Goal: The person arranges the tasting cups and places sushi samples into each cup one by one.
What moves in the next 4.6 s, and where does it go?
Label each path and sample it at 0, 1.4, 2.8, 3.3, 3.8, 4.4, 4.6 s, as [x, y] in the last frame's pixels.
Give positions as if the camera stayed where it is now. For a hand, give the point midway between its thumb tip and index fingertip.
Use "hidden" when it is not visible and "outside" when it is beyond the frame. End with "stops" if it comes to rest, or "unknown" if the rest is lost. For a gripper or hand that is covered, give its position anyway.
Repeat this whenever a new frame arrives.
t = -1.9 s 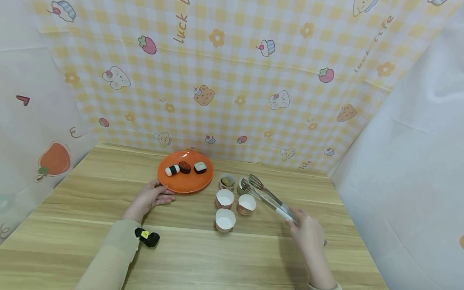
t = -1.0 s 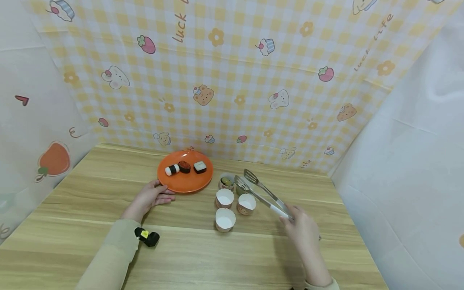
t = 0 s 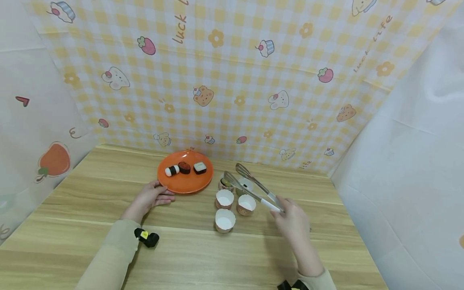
metal tongs with white grips: [263, 197] [241, 186] [230, 184] [228, 182] stops
right hand: [272, 205] [249, 195] [237, 190] [236, 187] [234, 188] [230, 188] [229, 189]

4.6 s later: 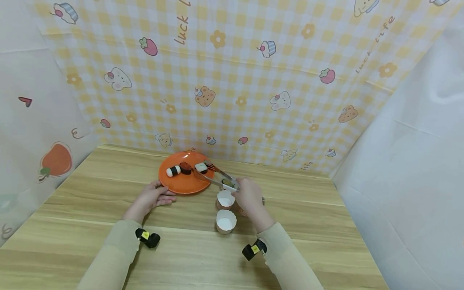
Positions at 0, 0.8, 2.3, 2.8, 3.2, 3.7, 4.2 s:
metal tongs with white grips: [226, 182] [226, 183] [230, 183] [234, 185] [238, 186] [244, 190] [252, 195]
square white-topped sushi: [202, 168] [202, 168] [203, 167] [204, 167] [205, 167] [208, 169] [215, 172]
right hand: [231, 189] [230, 190] [233, 191] [238, 191] [242, 194] [249, 199] [258, 204]

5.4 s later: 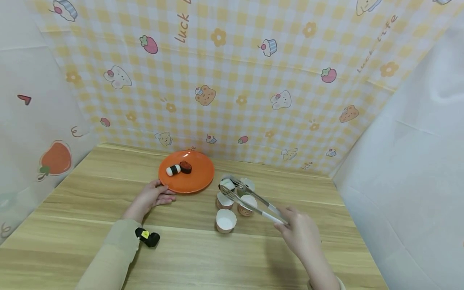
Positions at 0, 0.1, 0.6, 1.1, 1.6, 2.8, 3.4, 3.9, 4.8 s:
metal tongs with white grips: [267, 210] [267, 211] [268, 216] [268, 218] [266, 218] [265, 214] [260, 204] [251, 198] [234, 184]
square white-topped sushi: [227, 185] [227, 186] [227, 193] [227, 195] [226, 197] stops
right hand: [273, 219] [274, 220] [275, 225] [274, 227] [272, 227] [271, 222] [266, 211] [259, 205] [243, 191]

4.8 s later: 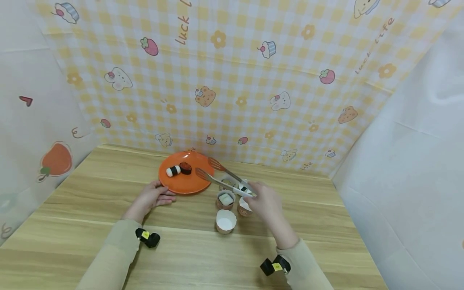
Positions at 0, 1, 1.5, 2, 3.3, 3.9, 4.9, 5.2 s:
metal tongs with white grips: [234, 184] [225, 180] [222, 178] [220, 178] stops
right hand: [243, 191] [231, 185] [226, 184] [223, 185] [218, 183] [218, 185] [220, 188] [221, 188]

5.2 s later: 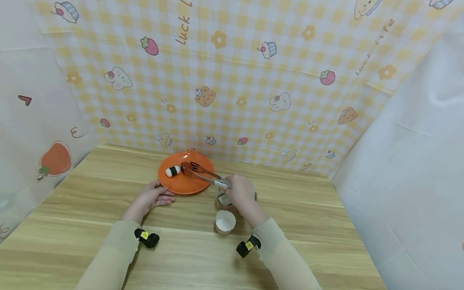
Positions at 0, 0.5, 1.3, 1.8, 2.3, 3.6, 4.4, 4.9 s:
metal tongs with white grips: [218, 180] [221, 181] [225, 182] [229, 184] [236, 187] [257, 196] [271, 201] [279, 206]
red roe sushi: [186, 168] [187, 167] [187, 166] [190, 167] [195, 169] [215, 173] [227, 176] [235, 180]
right hand: [220, 189] [223, 187] [228, 188] [232, 190] [240, 194] [264, 203] [278, 208] [286, 214]

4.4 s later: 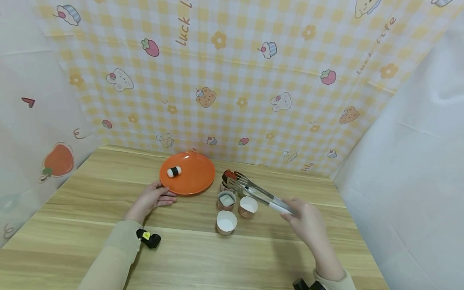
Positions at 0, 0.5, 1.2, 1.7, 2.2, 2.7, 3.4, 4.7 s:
metal tongs with white grips: [272, 201] [280, 206] [289, 216] [293, 222] [293, 223] [293, 223] [291, 221] [272, 211]
red roe sushi: [228, 176] [236, 181] [244, 189] [248, 195] [249, 199] [247, 205] [248, 212] [248, 212]
right hand: [279, 209] [287, 214] [300, 224] [305, 231] [306, 233] [305, 233] [302, 232] [281, 219]

